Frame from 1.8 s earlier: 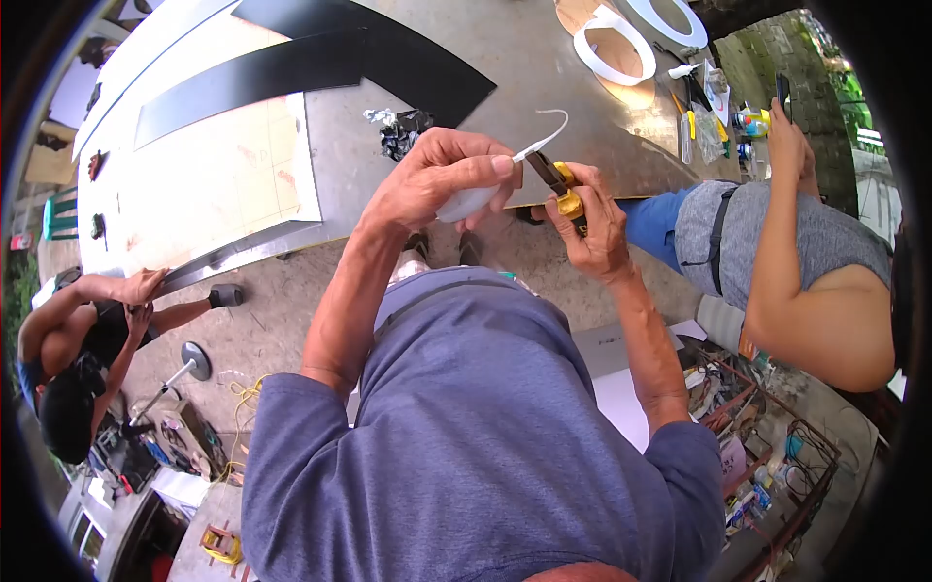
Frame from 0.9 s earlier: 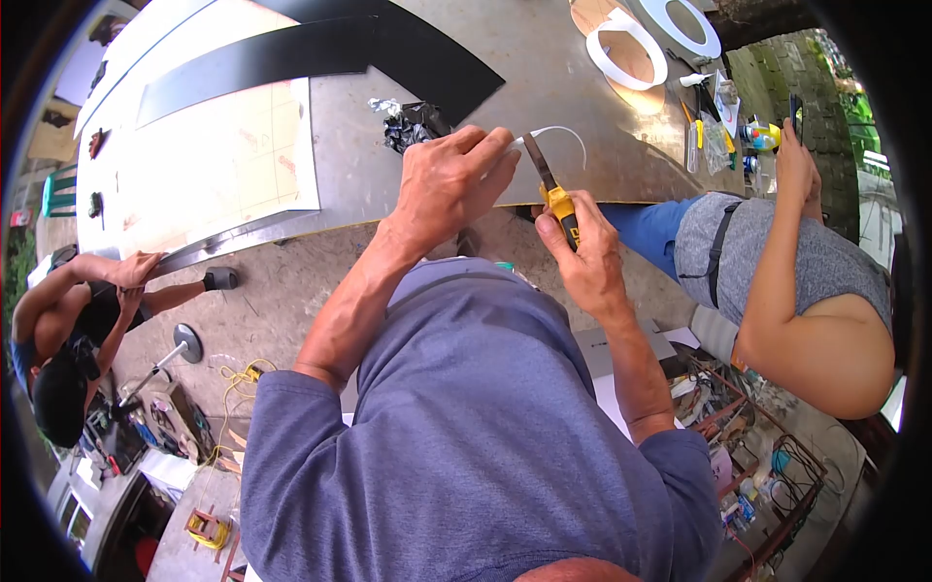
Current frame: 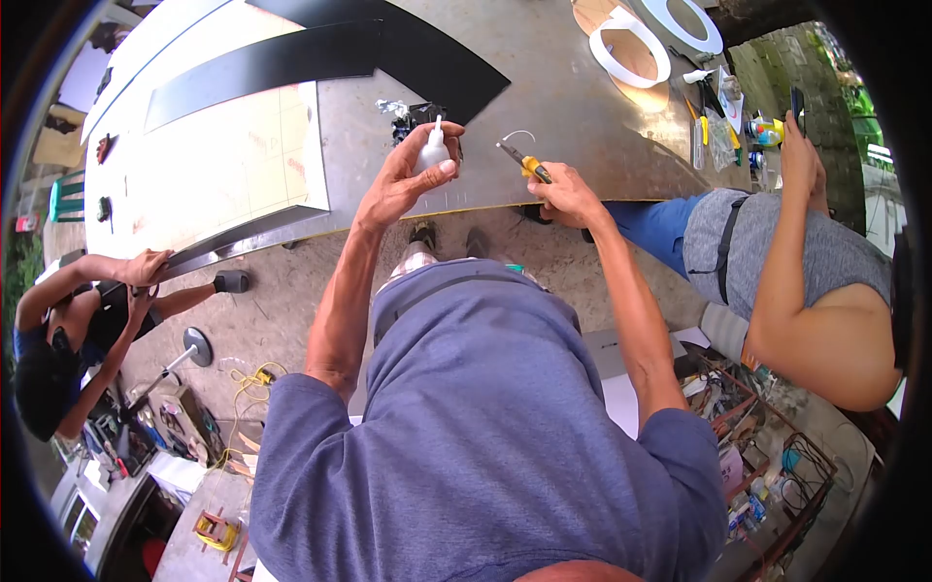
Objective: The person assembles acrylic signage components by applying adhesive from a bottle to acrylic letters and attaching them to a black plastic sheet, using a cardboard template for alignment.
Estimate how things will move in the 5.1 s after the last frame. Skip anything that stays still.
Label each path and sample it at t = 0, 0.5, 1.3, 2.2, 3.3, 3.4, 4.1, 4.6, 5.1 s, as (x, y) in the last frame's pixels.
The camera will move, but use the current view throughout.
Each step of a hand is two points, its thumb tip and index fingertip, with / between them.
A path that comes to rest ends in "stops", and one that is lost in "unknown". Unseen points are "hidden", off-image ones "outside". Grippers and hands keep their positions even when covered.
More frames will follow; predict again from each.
small white glue bottle: (434, 151) (392, 158) (390, 163) (420, 178) hidden hidden hidden hidden hidden
left hand: (458, 165)/(461, 135) (413, 162)/(405, 148) (400, 174)/(374, 144) (524, 303)/(523, 300) (689, 322)/(686, 317) (700, 324)/(696, 320) (775, 341)/(770, 340) stops
right hand: (534, 189)/(537, 189) (518, 184)/(528, 182) (524, 187)/(543, 159) (555, 369)/(552, 368) (659, 392)/(652, 390) (667, 391)/(661, 388) (760, 377)/(755, 373) (770, 364)/(766, 361) (766, 366)/(763, 362)

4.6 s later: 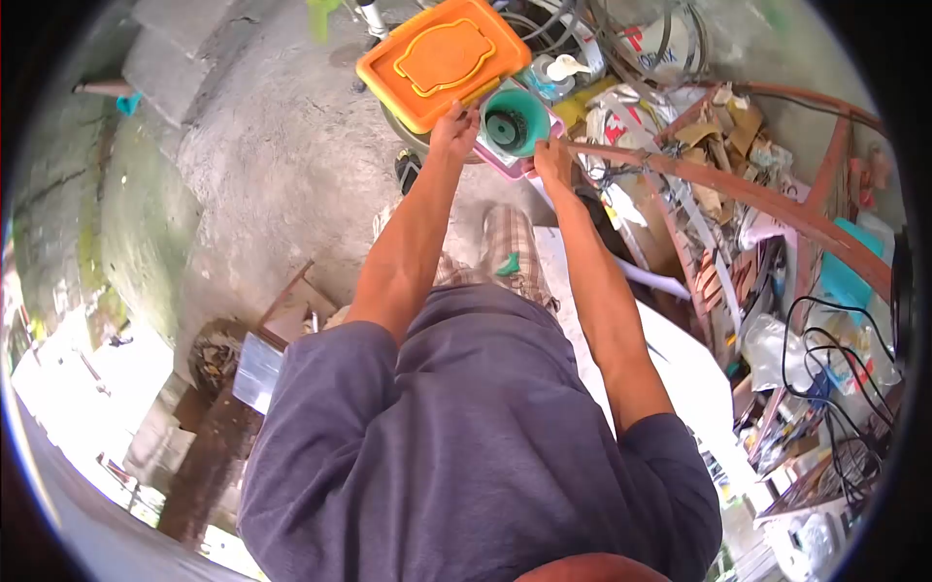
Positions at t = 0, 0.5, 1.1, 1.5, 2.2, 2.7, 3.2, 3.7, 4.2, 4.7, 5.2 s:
long thin applicator tube: hidden hidden hidden hidden hidden hidden hidden hidden (486, 97) (475, 189) (469, 191)
orange plastic box lid: (443, 61) (446, 60) (456, 44) (459, 15) (433, 21) (434, 18) (431, 22) (428, 25) (433, 25) (441, 56) (451, 59)
clear plastic bag with tan contents: hidden hidden hidden (473, 70) (442, 65) (436, 61) (436, 67) (441, 64) (457, 60) hidden hidden
left hand: (454, 98)/(460, 97) (454, 91)/(467, 98) (443, 58)/(463, 64) (424, 34)/(436, 37) (396, 31)/(414, 38) (397, 25)/(412, 31) (398, 28)/(413, 35) (398, 30)/(412, 37) (403, 35)/(416, 43) (460, 96)/(463, 109) (476, 103)/(475, 117)
right hand: (536, 133)/(533, 143) (547, 142)/(541, 153) (554, 146)/(559, 149) (473, 135)/(479, 124) (444, 81)/(452, 76) (434, 76)/(439, 71) (440, 66)/(439, 63) (464, 58)/(465, 57) (496, 87)/(486, 86) (505, 175)/(491, 179) (497, 173)/(480, 178)

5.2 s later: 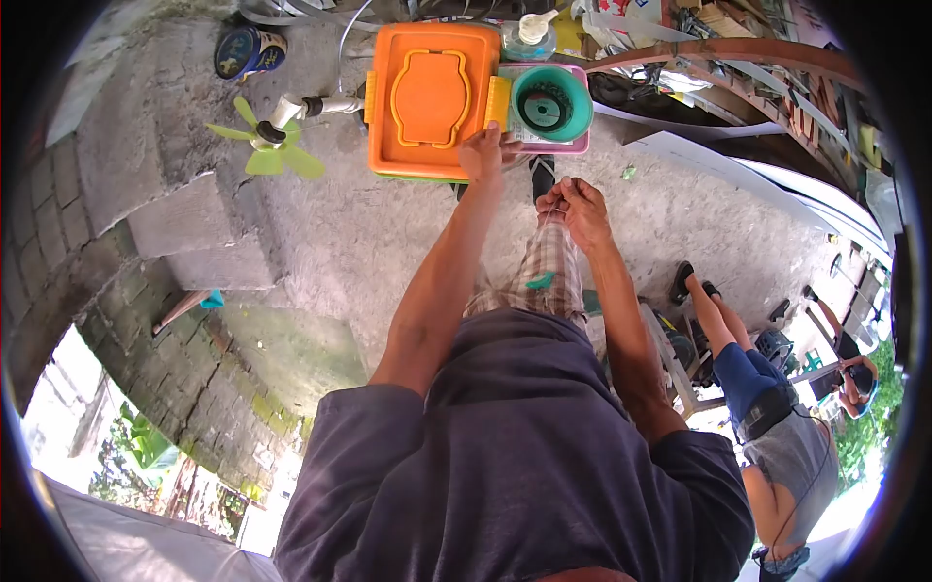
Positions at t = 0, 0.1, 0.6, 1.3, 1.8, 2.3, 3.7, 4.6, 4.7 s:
small white glue bottle: hidden hidden hidden hidden hidden (837, 414) (811, 419) (817, 438) (816, 438)
long thin applicator tube: (556, 210) (557, 212) (621, 228) (777, 342) (818, 328) (831, 367) (794, 430) (801, 442) (801, 442)
left hand: (494, 122)/(504, 132) (504, 127)/(510, 141) (613, 226)/(610, 232) (775, 316)/(765, 314) (822, 325)/(816, 324) (833, 363)/(829, 363) (796, 398)/(796, 405) (808, 425)/(804, 422) (808, 425)/(804, 422)
right hand: (566, 176)/(556, 189) (567, 180)/(556, 193) (664, 214)/(644, 215) (783, 352)/(780, 341) (820, 333)/(819, 328) (833, 363)/(831, 362) (800, 422)/(799, 420) (803, 439)/(803, 436) (803, 439)/(803, 436)

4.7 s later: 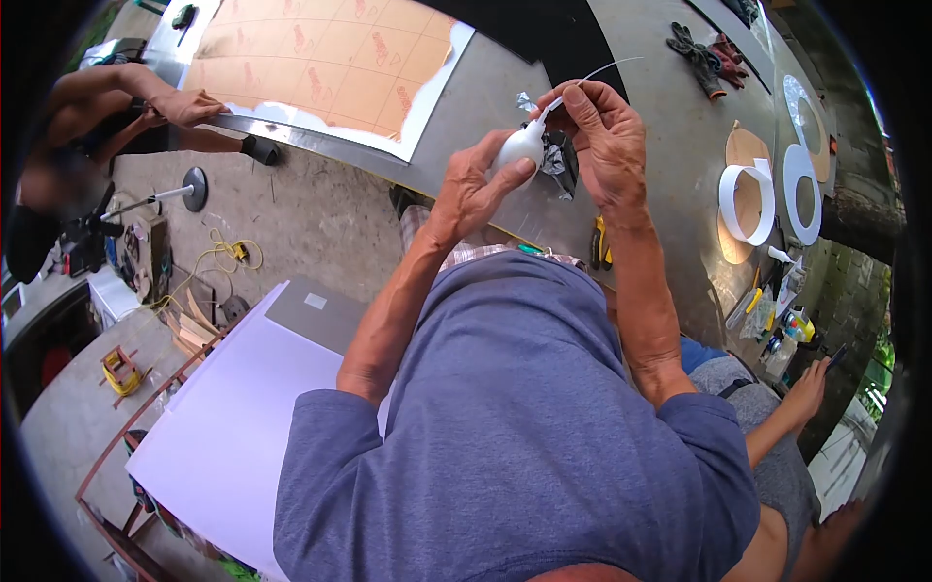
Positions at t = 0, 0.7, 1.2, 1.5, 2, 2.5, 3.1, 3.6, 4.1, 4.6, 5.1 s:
small white glue bottle: (520, 148) (541, 138) (539, 143) (537, 148) (528, 151) (522, 158) (526, 146) (540, 152) (529, 156) (543, 149) (572, 107)
long thin applicator tube: (590, 77) (609, 78) (608, 81) (609, 84) (608, 84) (613, 91) (621, 85) (632, 97) (621, 104) (632, 100) (650, 54)
left hand: (532, 165)/(523, 143) (546, 160)/(540, 144) (546, 162)/(542, 150) (547, 165)/(539, 150) (546, 168)/(538, 153) (541, 170)/(541, 162) (560, 165)/(544, 135) (571, 176)/(553, 134) (561, 178)/(548, 150) (570, 165)/(564, 150) (549, 135)/(578, 134)
right hand: (575, 91)/(560, 91) (597, 94)/(580, 90) (599, 98)/(581, 93) (600, 102)/(583, 97) (592, 103)/(580, 97) (592, 113)/(578, 106) (608, 104)/(594, 96) (617, 114)/(604, 111) (597, 124)/(588, 123) (614, 126)/(594, 120) (625, 90)/(588, 95)

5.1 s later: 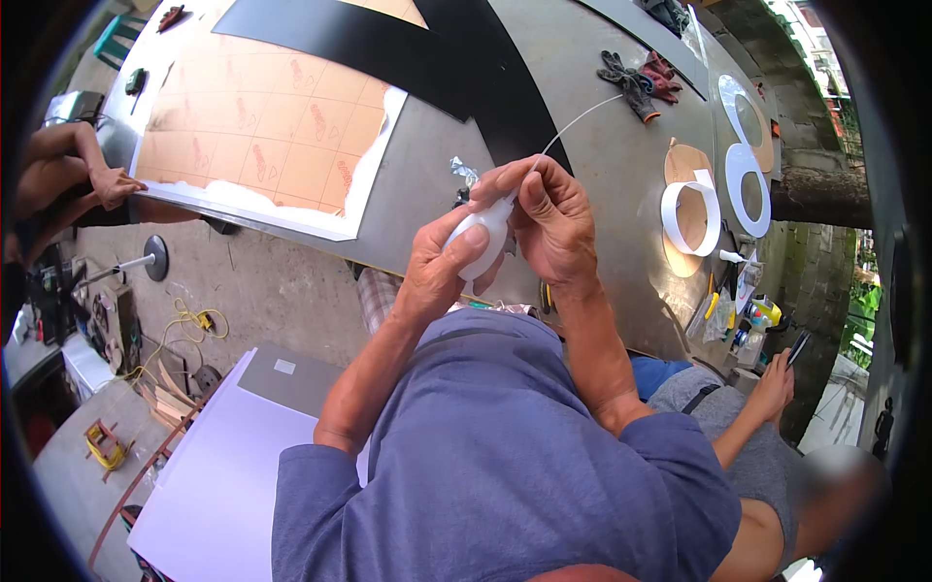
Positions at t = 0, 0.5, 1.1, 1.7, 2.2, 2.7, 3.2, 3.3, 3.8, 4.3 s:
small white glue bottle: (479, 237) (487, 232) (419, 242) (219, 314) (141, 337) (136, 245) (235, 108) (235, 98) (246, 96) (234, 101)
long thin applicator tube: (568, 127) (555, 118) (444, 117) (142, 231) (88, 299) (96, 194) (220, 68) (222, 64) (244, 64) (242, 70)
left hand: (474, 228)/(504, 214) (502, 220)/(520, 201) (459, 245)/(435, 192) (224, 311)/(243, 272) (158, 346)/(117, 327) (134, 339)/(115, 310) unknown
right hand: (541, 178)/(507, 185) (556, 156)/(522, 171) (474, 155)/(430, 178) (204, 254)/(194, 274) (164, 336)/(162, 302) (143, 246)/(147, 220) (236, 116)/(243, 99) (237, 107)/(242, 90) (246, 104)/(254, 90) (161, 175)/(179, 173)

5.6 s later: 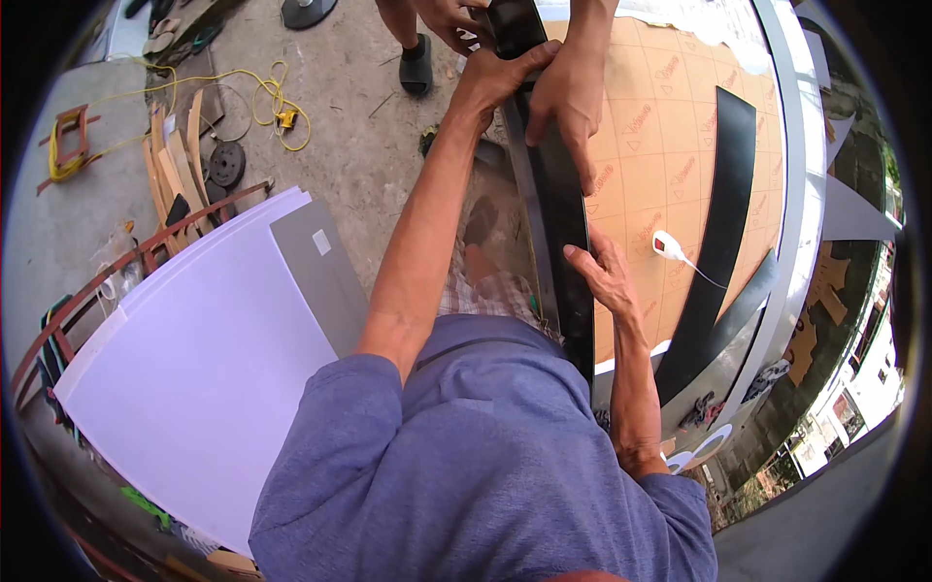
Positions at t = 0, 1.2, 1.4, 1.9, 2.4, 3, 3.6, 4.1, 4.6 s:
long black plastic strip: (562, 204) (552, 157) (554, 156) (555, 156) (553, 159) (557, 182) (562, 186) (560, 189) (552, 185)
left hand: (556, 52)/(534, 50) (547, 42)/(528, 33) (547, 43)/(529, 33) (548, 46)/(530, 36) (546, 43)/(533, 48) (540, 35)/(533, 52) (538, 36)/(533, 57) (538, 38)/(534, 59) (541, 43)/(531, 44)
right hand: (569, 247)/(564, 217) (499, 41)/(498, 33) (497, 45)/(497, 38) (496, 48)/(497, 41) (541, 75)/(532, 75) (603, 162)/(569, 149) (572, 273)/(577, 268) (571, 272)/(576, 273) (614, 214)/(590, 207)

